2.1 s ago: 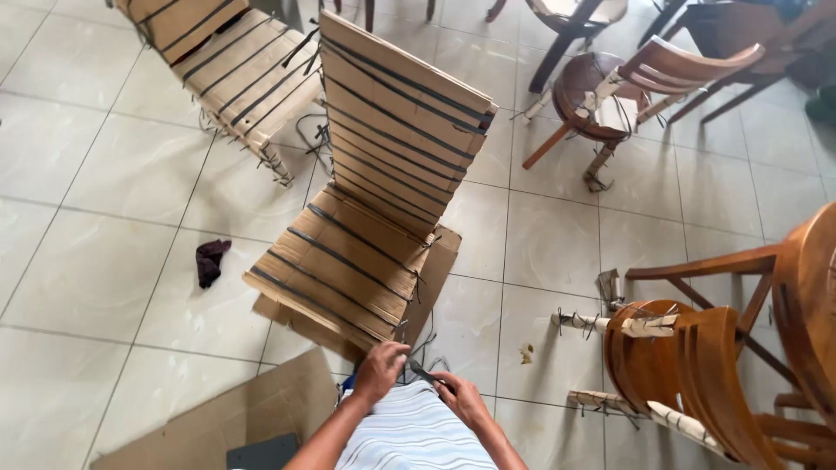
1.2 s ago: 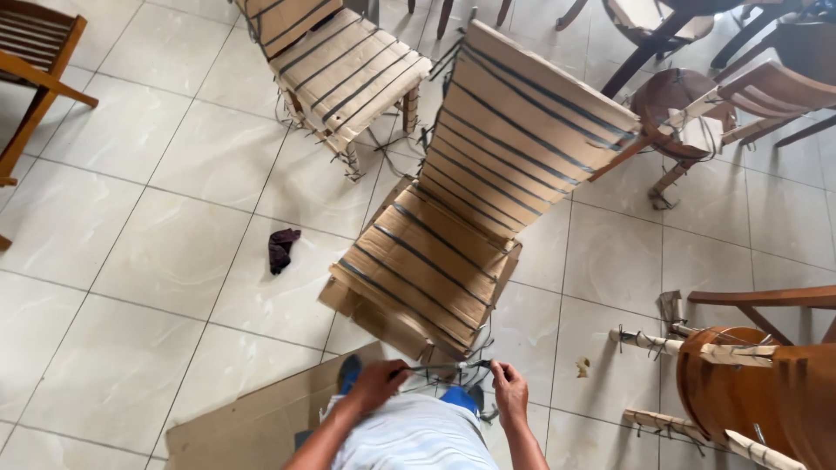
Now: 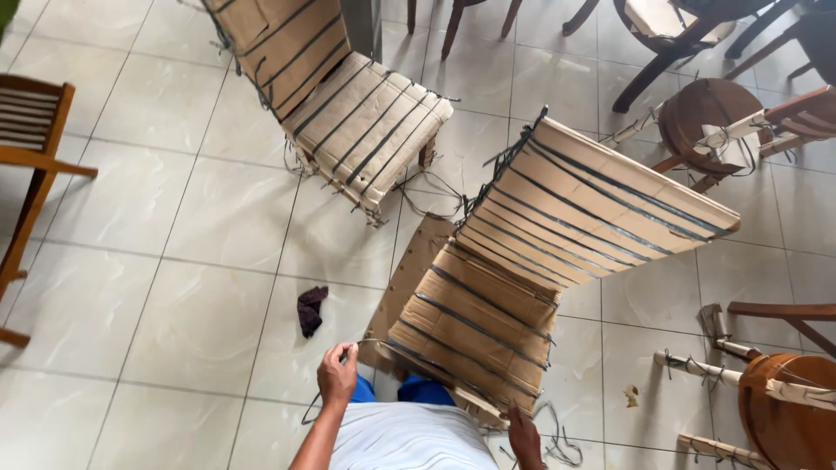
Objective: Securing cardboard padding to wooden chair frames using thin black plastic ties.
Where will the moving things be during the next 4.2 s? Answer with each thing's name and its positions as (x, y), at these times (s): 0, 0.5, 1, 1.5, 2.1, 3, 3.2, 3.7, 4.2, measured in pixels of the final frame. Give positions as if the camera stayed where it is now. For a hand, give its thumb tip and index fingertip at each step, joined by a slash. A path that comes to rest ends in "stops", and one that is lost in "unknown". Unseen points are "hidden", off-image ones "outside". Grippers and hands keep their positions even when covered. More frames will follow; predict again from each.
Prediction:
wide black plastic tie: (431, 368) (435, 347) (397, 309) (438, 237) (433, 248) (428, 260) (442, 246) (445, 190) (456, 104)
thin black plastic tie: (431, 196) (431, 196) (431, 196) (431, 196) (431, 196) (451, 179) (446, 154) (437, 96) (449, 36)
left hand: (366, 357)/(363, 350) (325, 315)/(327, 305) (303, 263)/(305, 257) (374, 232)/(377, 228) (418, 203)/(422, 189) (417, 208)/(420, 192) (416, 205)/(420, 194) (403, 205)/(408, 206) (363, 163)/(370, 163)
right hand: (505, 407)/(505, 416) (455, 376)/(455, 383) (399, 333)/(396, 343) (444, 253)/(429, 256) (424, 283)/(424, 285) (431, 268)/(426, 269) (433, 266)/(430, 262) (443, 209)/(440, 205) (475, 94)/(476, 89)

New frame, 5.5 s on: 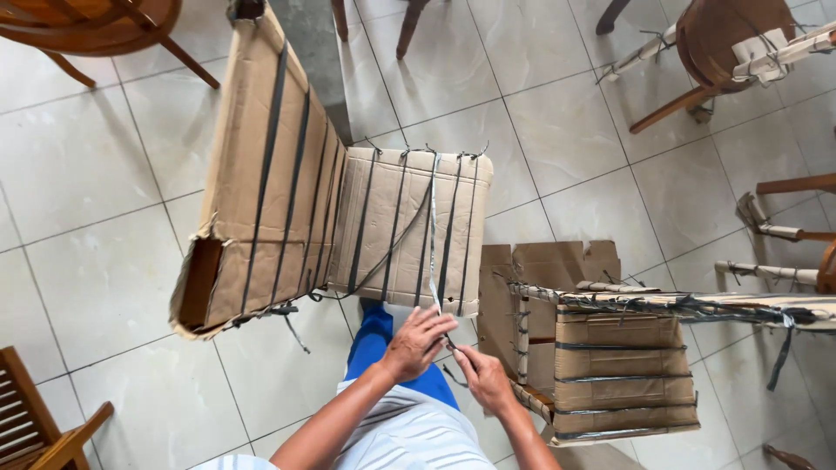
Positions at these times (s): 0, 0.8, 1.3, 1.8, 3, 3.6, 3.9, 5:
wide black plastic tie: (434, 281) (355, 277) (264, 46) (272, 55) (267, 156) (281, 231) (280, 239) (270, 234)
left hand: (446, 342)/(456, 324) (261, 298)/(267, 303) (195, 58)/(217, 57) (213, 69)/(229, 68) (192, 273)/(212, 258) (238, 346)/(246, 345) (246, 355)/(255, 354) (259, 385)/(263, 371)
right hand: (457, 356)/(450, 354) (448, 271)/(438, 264) (319, 162)/(315, 149) (314, 147)/(306, 134) (257, 309)/(244, 287) (252, 390)/(240, 383) (241, 409)/(234, 405) (236, 372)/(232, 371)

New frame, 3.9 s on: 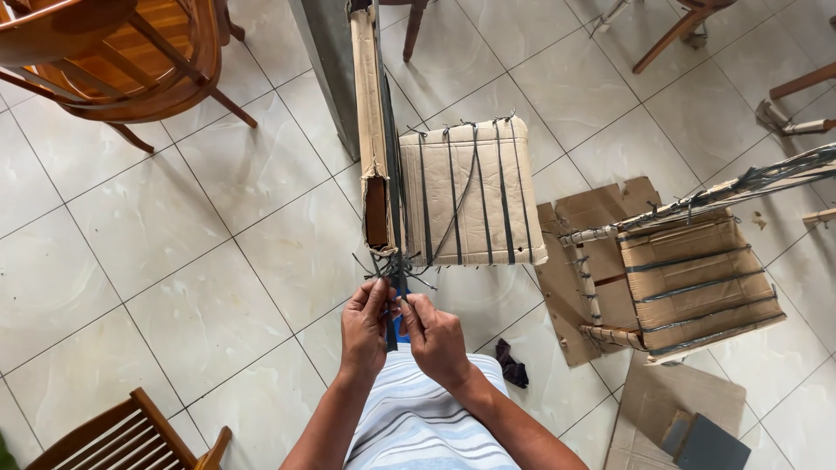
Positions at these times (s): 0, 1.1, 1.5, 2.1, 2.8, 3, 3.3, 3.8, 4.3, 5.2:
wide black plastic tie: (393, 163) (392, 151) (393, 149) (393, 147) (396, 144) (395, 147) (396, 147) (398, 158) (396, 153) (395, 146)
left hand: (379, 282)/(385, 282) (404, 295)/(404, 283) (393, 293)/(396, 290) (381, 263)/(391, 263) (398, 280)/(395, 273) (397, 282)/(394, 285) (376, 275)/(365, 289) (374, 290)/(357, 310) (376, 295)/(372, 311) (395, 255)/(392, 262)
right hand: (405, 304)/(395, 307) (393, 273)/(390, 273) (404, 278)/(393, 274) (402, 275)/(401, 277) (400, 278)/(395, 275) (410, 272)/(404, 263) (425, 242)/(430, 231) (425, 227)/(438, 218) (418, 264)/(413, 261) (406, 261)/(402, 261)

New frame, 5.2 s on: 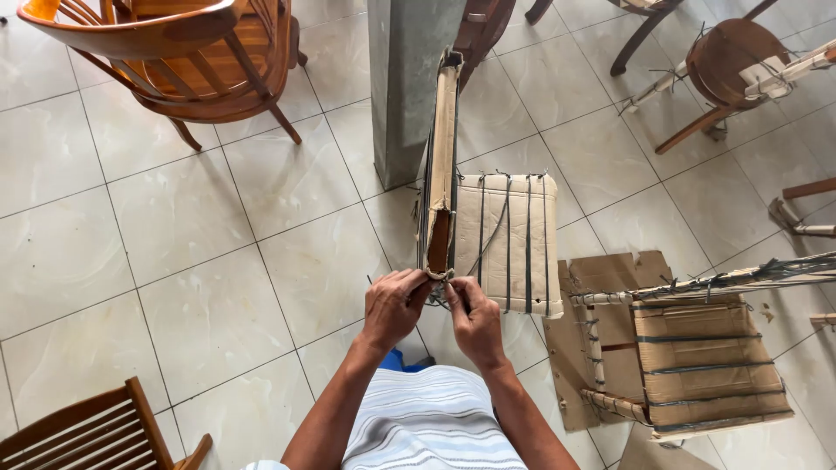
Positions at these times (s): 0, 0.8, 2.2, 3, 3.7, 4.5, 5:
left hand: (436, 282)/(431, 289) (418, 310)/(422, 306) (418, 299)/(425, 310) (430, 291)/(428, 288) (428, 302)/(430, 290) (422, 288)/(418, 289) (423, 287)/(416, 289)
right hand: (446, 289)/(442, 289) (428, 322)/(424, 321) (435, 303)/(431, 298) (431, 295)/(435, 292) (433, 300)/(428, 296) (442, 291)/(437, 302) (457, 288)/(445, 296)

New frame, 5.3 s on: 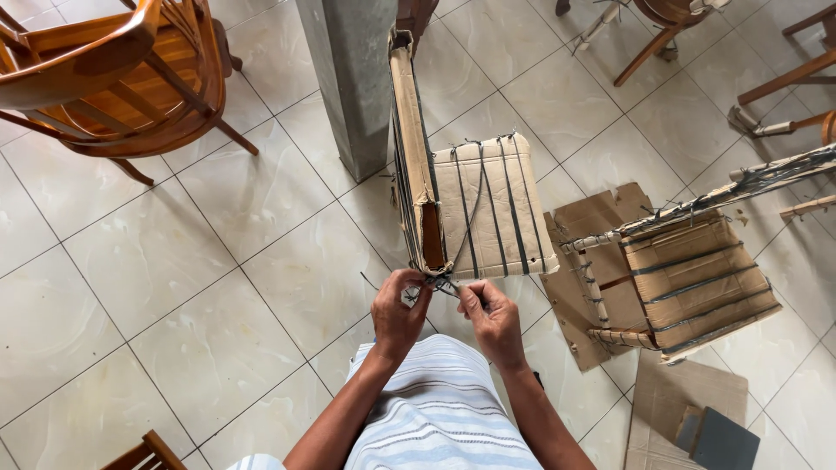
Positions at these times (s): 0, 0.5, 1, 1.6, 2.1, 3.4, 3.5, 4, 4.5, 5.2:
thin black plastic tie: (474, 210) (474, 210) (474, 210) (474, 210) (474, 210) (479, 208) (477, 209) (477, 209) (478, 207) (481, 174)
left hand: (433, 282)/(424, 280) (442, 279)/(426, 284) (441, 288)/(430, 291) (405, 301)/(407, 308) (377, 348)/(374, 351) unknown
right hand: (461, 289)/(457, 298) (450, 311)/(447, 320) (449, 307)/(444, 309) (450, 319)/(447, 329) (454, 335)/(452, 339) (451, 272)/(456, 264) (452, 271)/(456, 263) (465, 270)/(463, 270) (476, 265)/(472, 265) (485, 200)/(482, 201)

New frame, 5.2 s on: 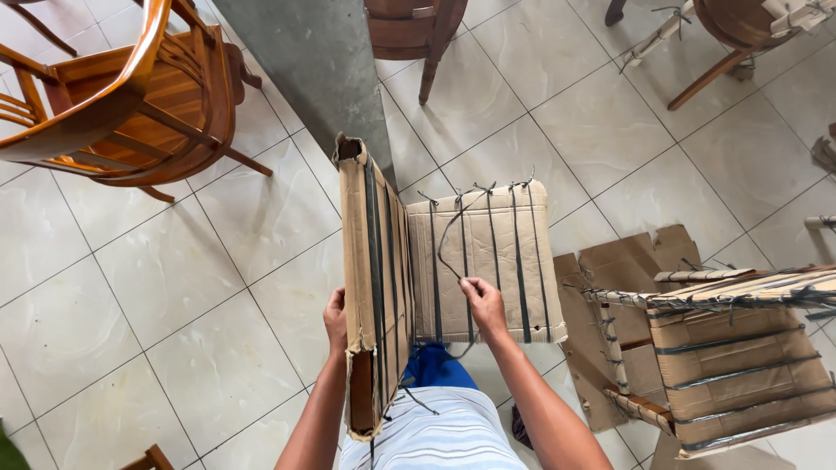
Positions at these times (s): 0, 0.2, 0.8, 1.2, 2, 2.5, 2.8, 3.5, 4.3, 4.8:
thin black plastic tie: (451, 268) (443, 233) (385, 164) (379, 184) (395, 209) (408, 242) (412, 274) (424, 329) (422, 360) (429, 369)
left hand: (357, 295)/(356, 288) (360, 256)/(360, 250) (368, 198)/(370, 184) (343, 210)/(355, 215) (369, 246)/(362, 237) (381, 304)/(361, 286) (396, 350)/(367, 328) (374, 405)/(365, 392) (376, 421)/(381, 414) (382, 427)/(383, 423)
right hand: (462, 283)/(460, 281) (452, 247)/(445, 246) (389, 184)/(382, 180) (398, 195)/(396, 194) (414, 251)/(404, 248) (436, 308)/(428, 303) (440, 346)/(432, 342) (450, 403)/(441, 399) (457, 459)/(445, 451) (466, 465)/(454, 456)

